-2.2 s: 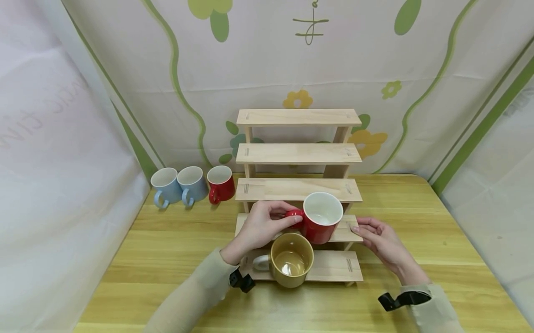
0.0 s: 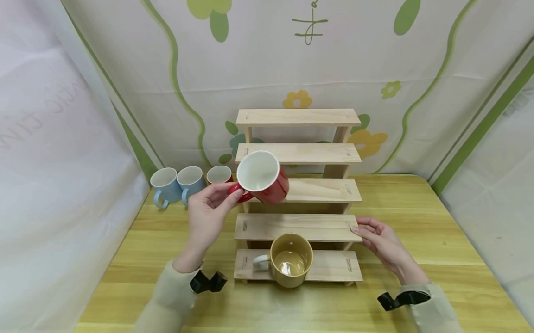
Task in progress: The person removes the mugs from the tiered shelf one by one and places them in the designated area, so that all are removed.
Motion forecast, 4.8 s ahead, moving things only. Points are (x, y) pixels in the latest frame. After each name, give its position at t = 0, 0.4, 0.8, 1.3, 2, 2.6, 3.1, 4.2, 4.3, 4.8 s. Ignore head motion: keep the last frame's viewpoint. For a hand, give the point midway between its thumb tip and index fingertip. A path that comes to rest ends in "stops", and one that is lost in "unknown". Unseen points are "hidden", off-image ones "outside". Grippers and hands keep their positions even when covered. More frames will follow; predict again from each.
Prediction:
red mug with white inside: (263, 177) (235, 174) (207, 178) (182, 189) (169, 212) stops
left hand: (239, 190) (212, 189) (186, 194) (166, 207) (156, 225) (158, 225) (158, 223) (168, 198) (175, 197) (223, 213)

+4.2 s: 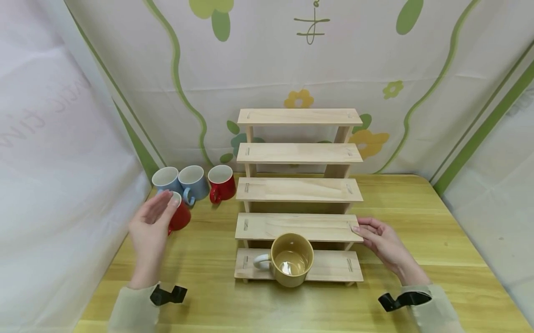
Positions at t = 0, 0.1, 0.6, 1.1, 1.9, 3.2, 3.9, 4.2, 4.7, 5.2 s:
yellow mug with white handle: (292, 260) (292, 260) (292, 260) (292, 260) (292, 260) (292, 259) (292, 260) (292, 260) (292, 261) (269, 251)
left hand: (170, 197) (177, 197) (224, 212) (253, 239) (266, 264) (267, 263) (268, 264) (268, 263) (266, 265) (243, 254)

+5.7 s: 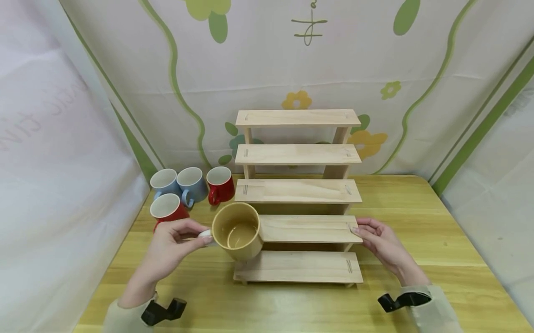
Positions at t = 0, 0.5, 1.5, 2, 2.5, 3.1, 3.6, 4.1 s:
yellow mug with white handle: (238, 231) (219, 216) (199, 199) (204, 208) (203, 213) (198, 214) stops
left hand: (208, 238) (189, 227) (179, 214) (187, 221) (188, 225) (184, 225) stops

